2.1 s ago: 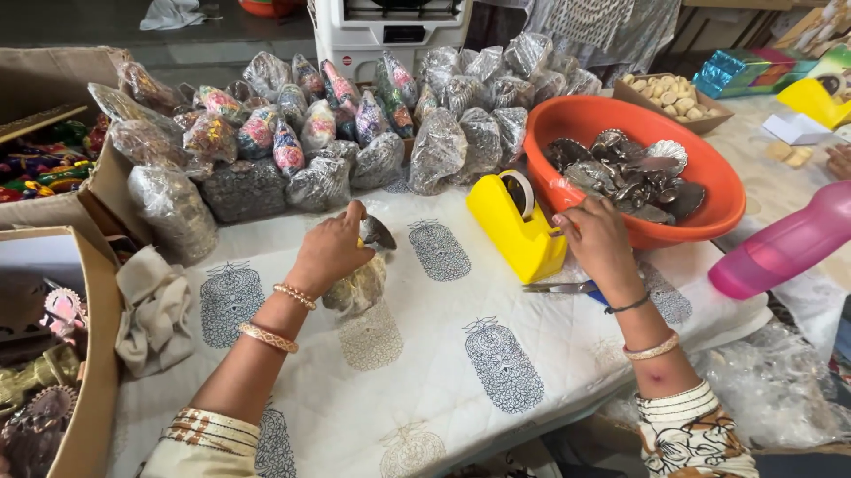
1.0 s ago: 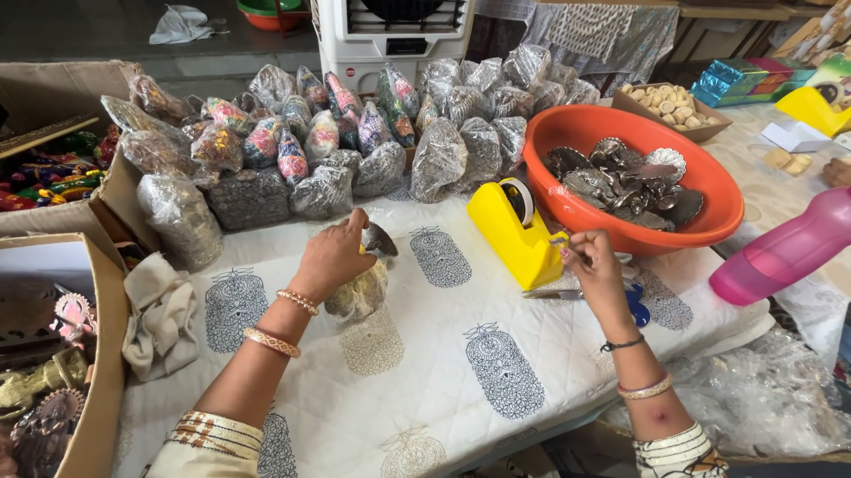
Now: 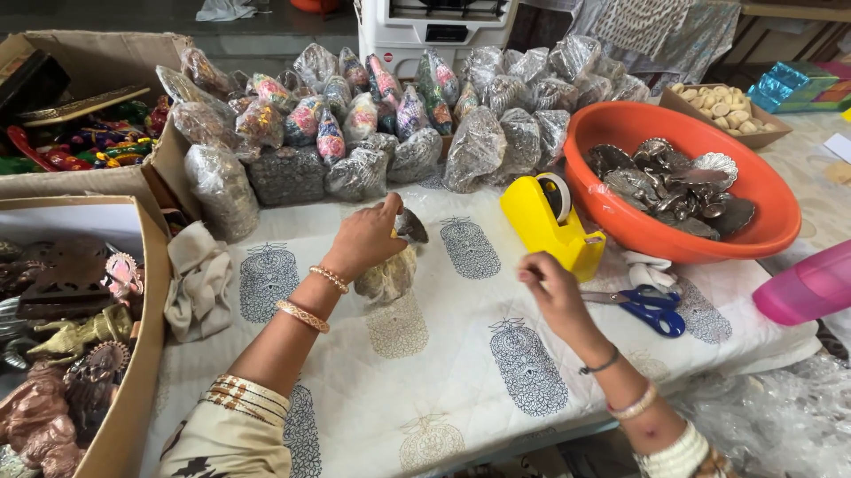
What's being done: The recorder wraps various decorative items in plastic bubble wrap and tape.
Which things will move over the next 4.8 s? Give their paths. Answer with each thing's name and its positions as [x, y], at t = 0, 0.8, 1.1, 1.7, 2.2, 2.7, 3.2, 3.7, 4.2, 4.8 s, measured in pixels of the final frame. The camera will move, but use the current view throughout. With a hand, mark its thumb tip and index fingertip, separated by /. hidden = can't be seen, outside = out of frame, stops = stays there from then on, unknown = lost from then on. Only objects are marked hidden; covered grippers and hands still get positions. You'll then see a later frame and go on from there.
left hand: [404, 244]/[396, 211] [407, 243]/[399, 212] [405, 243]/[400, 212] [403, 242]/[400, 212] [403, 242]/[400, 210] [410, 243]/[399, 211] [406, 245]/[401, 211] [406, 246]/[401, 211] [398, 219]/[386, 208] [396, 226]/[392, 227]
right hand: [519, 273]/[524, 268] [417, 247]/[414, 250] [413, 246]/[412, 248] [410, 246]/[405, 237] [409, 245]/[407, 237] [411, 253]/[403, 246] [410, 251]/[403, 250] [410, 255]/[406, 253] [419, 245]/[411, 241] [406, 259]/[408, 245]

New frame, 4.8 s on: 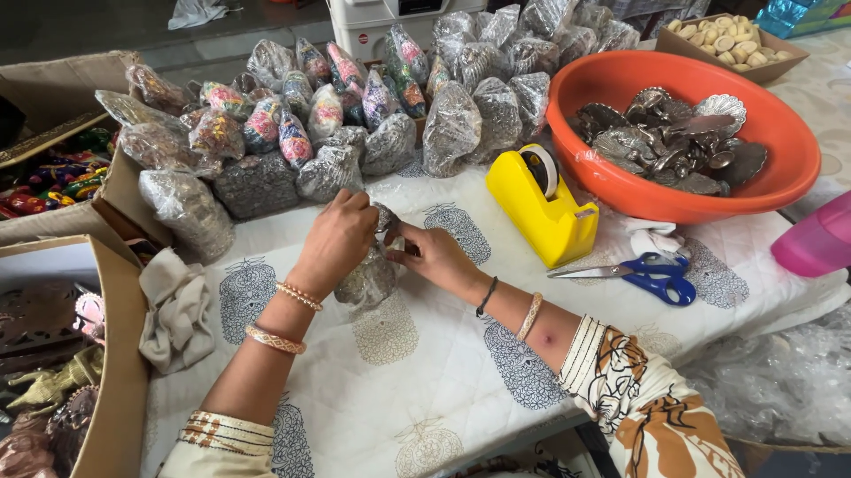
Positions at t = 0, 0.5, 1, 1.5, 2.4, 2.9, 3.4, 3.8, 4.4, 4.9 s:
left hand: [373, 224]/[369, 226] [368, 241]/[372, 237] [356, 215]/[368, 202] [361, 229]/[349, 224] [372, 251]/[365, 229] [366, 252]/[367, 227] [374, 238]/[369, 221] [378, 243]/[368, 222] [380, 249]/[366, 228] [374, 246]/[363, 229]
right hand: [388, 258]/[389, 242] [392, 252]/[388, 241] [387, 255]/[372, 224] [388, 257]/[370, 227] [400, 239]/[392, 228] [386, 251]/[389, 241] [380, 251]/[389, 235] [384, 256]/[387, 232] [543, 208]/[550, 192] [579, 215]/[584, 210]

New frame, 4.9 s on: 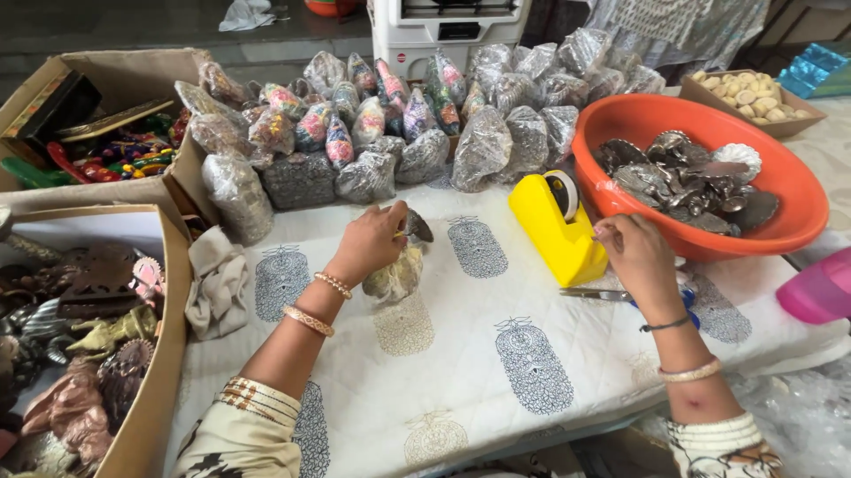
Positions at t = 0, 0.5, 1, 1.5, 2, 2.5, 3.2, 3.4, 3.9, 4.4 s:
right hand: [598, 232]/[603, 228] [594, 225]/[602, 226] [602, 224]/[605, 224] [609, 252]/[620, 239] [585, 270]/[590, 272] [453, 272]/[456, 259] [417, 247]/[421, 236] [416, 246]/[417, 224] [419, 249]/[417, 235] [420, 243]/[413, 231]

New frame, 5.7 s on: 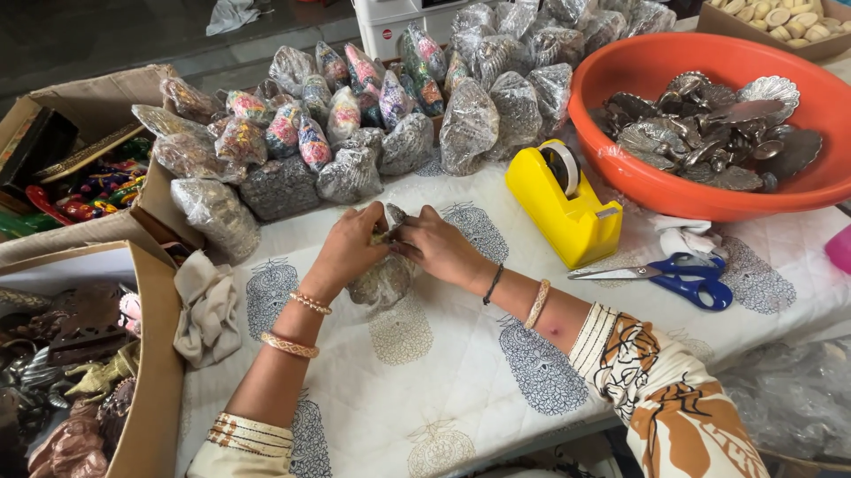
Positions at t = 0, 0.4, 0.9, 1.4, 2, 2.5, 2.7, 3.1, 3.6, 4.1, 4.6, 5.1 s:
left hand: [385, 246]/[379, 227] [386, 243]/[377, 229] [374, 243]/[373, 220] [371, 234]/[366, 219] [364, 239]/[367, 229] [388, 265]/[377, 237] [385, 263]/[377, 234] [382, 263]/[374, 237] [380, 265]/[375, 238] [379, 260]/[378, 232] [374, 259]/[377, 246] [368, 255]/[374, 246]
right hand: [395, 253]/[394, 243] [402, 252]/[399, 237] [394, 251]/[400, 235] [395, 252]/[385, 235] [394, 251]/[385, 240] [397, 244]/[389, 232] [403, 226]/[398, 217] [410, 226]/[394, 210] [396, 241]/[396, 232] [413, 245]/[392, 239] [448, 203]/[435, 192] [595, 201]/[605, 202]

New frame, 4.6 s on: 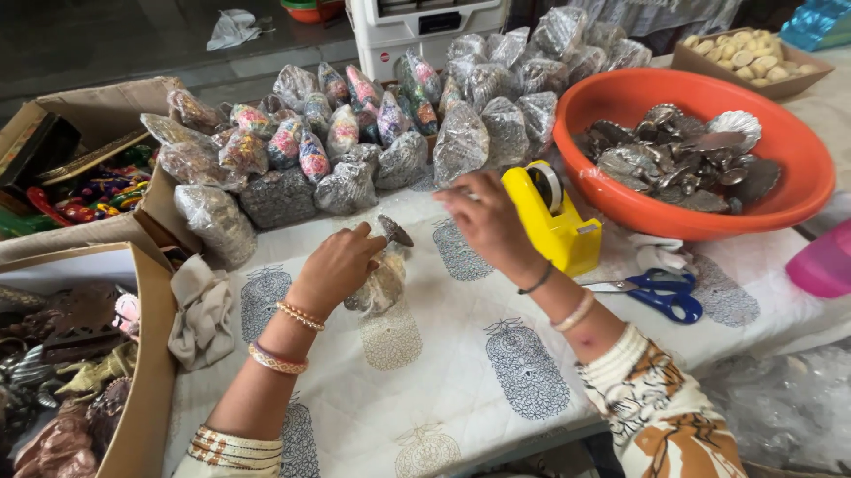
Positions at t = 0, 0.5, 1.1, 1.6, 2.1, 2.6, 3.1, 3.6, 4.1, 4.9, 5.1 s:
right hand: [446, 211]/[435, 200] [584, 213]/[594, 215] [583, 216]/[591, 215] [592, 223]/[600, 222] [594, 241]/[601, 236] [578, 265]/[584, 265] [437, 240]/[443, 238] [390, 236]/[391, 228] [391, 240]/[392, 225] [387, 241]/[383, 217] [387, 242]/[384, 219]

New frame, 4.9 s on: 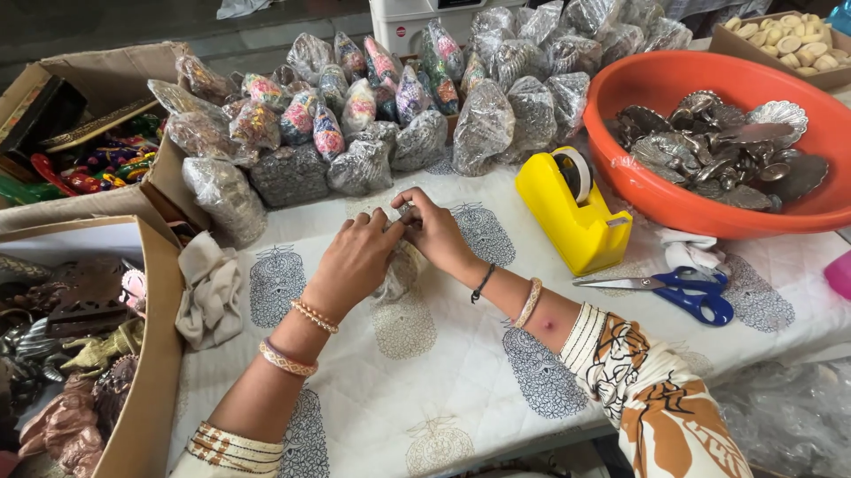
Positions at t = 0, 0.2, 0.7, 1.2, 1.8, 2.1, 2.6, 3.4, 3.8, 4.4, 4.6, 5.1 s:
plastic-wrapped metal ornament: [399, 259] [399, 259] [397, 256] [396, 259] [393, 260] [406, 259] [413, 252] [413, 243] [417, 237] [394, 212] [399, 215] [364, 204]
left hand: [388, 252]/[393, 232] [387, 253]/[393, 234] [393, 256]/[395, 223] [400, 253]/[396, 218] [399, 255]/[396, 216] [351, 215]/[357, 201] [388, 251]/[395, 226] [390, 261]/[397, 247] [388, 262]/[387, 261] [376, 238]/[378, 223] [374, 240]/[377, 219] [366, 240]/[370, 237]
right hand: [400, 229]/[397, 205] [399, 231]/[397, 206] [411, 217]/[403, 196] [419, 212]/[421, 174] [410, 233]/[409, 214] [414, 222]/[409, 212] [418, 236]/[406, 234] [419, 237]/[406, 230] [426, 228]/[419, 221] [429, 232]/[408, 199] [417, 219]/[406, 207] [413, 218]/[404, 208]

